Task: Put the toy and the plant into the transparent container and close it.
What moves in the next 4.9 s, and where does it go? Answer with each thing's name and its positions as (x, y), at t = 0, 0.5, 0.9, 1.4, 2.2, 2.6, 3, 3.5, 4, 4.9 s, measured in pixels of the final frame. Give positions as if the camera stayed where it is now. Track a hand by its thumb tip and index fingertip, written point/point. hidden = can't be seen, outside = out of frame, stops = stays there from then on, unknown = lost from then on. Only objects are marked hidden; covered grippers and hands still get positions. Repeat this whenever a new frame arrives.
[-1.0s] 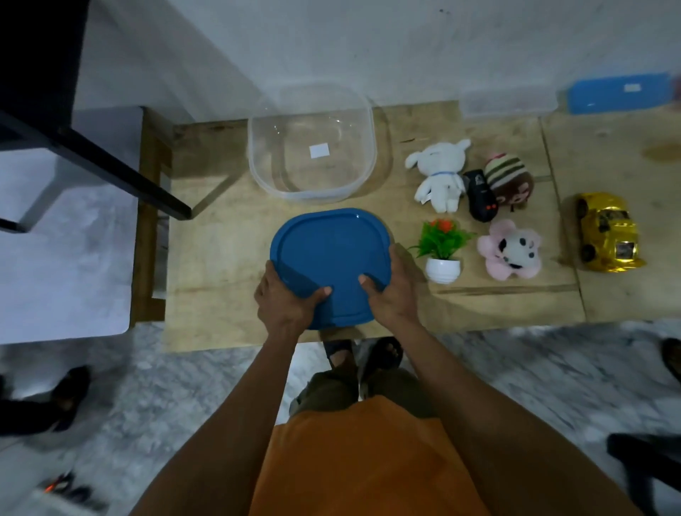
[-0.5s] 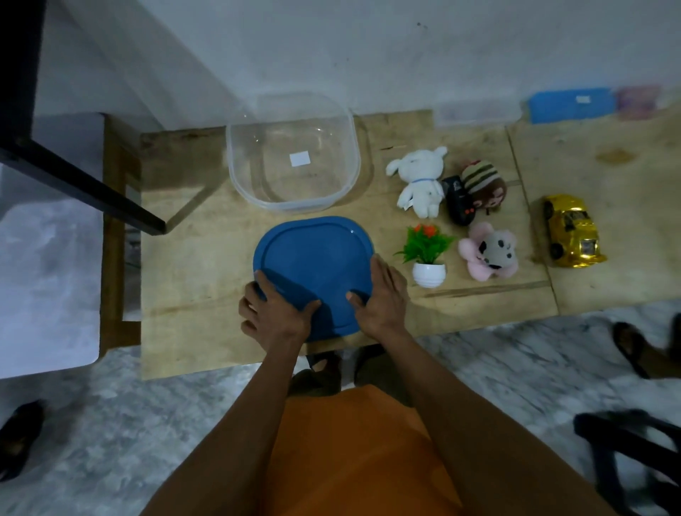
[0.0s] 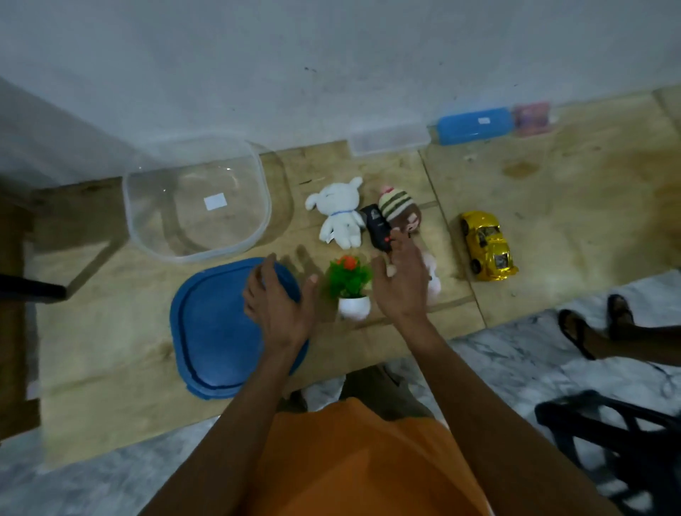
white plush animal: (338, 212) (338, 212) (339, 197) (336, 198) (340, 189) (223, 173) (163, 179) (178, 174) (176, 186) (176, 186)
striped brown plush toy: (400, 210) (400, 210) (400, 210) (394, 199) (410, 200) (328, 138) (210, 154) (212, 165) (222, 166) (222, 166)
pink flower plush toy: (429, 277) (429, 277) (424, 259) (419, 237) (416, 237) (309, 190) (205, 196) (223, 205) (238, 212) (238, 212)
black toy remote control: (377, 227) (377, 227) (377, 227) (377, 227) (377, 227) (377, 227) (377, 227) (377, 227) (375, 220) (373, 208)
left hand: (313, 274)/(272, 255) (363, 202)/(326, 188) (361, 182)/(330, 174) (357, 180)/(332, 177) (355, 167)/(332, 163) (223, 155)/(194, 145) (168, 158)/(144, 157) (176, 168)/(157, 160) (210, 184)/(185, 173) (374, 263)/(344, 242)
right hand: (379, 251)/(394, 230) (411, 233)/(432, 214) (408, 208)/(435, 192) (401, 191)/(419, 166) (414, 191)/(427, 179) (325, 121)/(346, 118) (191, 141)/(218, 124) (199, 166)/(216, 148) (331, 159)/(341, 142) (370, 214)/(371, 192)

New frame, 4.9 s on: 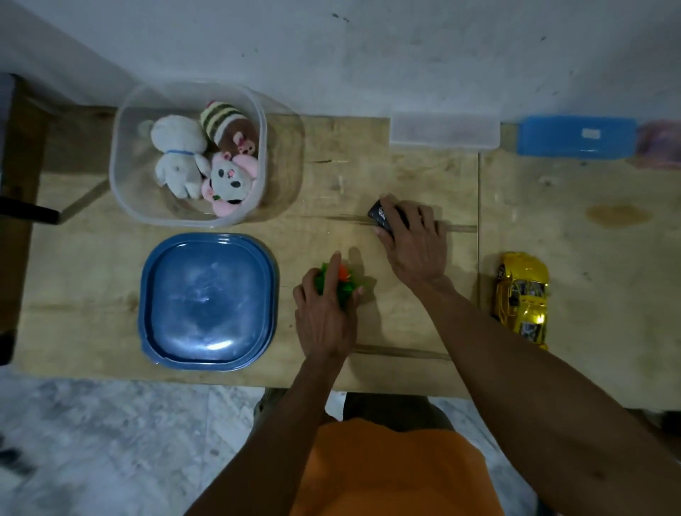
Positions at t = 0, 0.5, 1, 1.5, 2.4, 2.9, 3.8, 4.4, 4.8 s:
blue plastic lid: (209, 301) (209, 301) (209, 301) (209, 301) (206, 304) (198, 326) (183, 173) (211, 158) (210, 154)
small potted artificial plant: (335, 288) (288, 244) (152, 155) (181, 170) (163, 183) (163, 183) hidden hidden hidden
black toy remote control: (389, 218) (367, 188) (204, 136) (192, 147) (199, 163) (199, 163) hidden hidden hidden
left hand: (360, 288)/(335, 253) (298, 236)/(265, 204) (153, 145)/(125, 122) (140, 134)/(155, 129) (140, 300)/(127, 281) (157, 335)/(112, 301) (153, 178)/(102, 144) (186, 161)/(134, 126) (188, 154)/(133, 105)
right hand: (381, 226)/(392, 199) (357, 187)/(382, 159) (185, 131)/(212, 108) (201, 118)/(210, 125) (252, 303)/(275, 277) (232, 328)/(267, 304) (209, 164)/(255, 140) (249, 153)/(282, 130) (229, 144)/(275, 111)

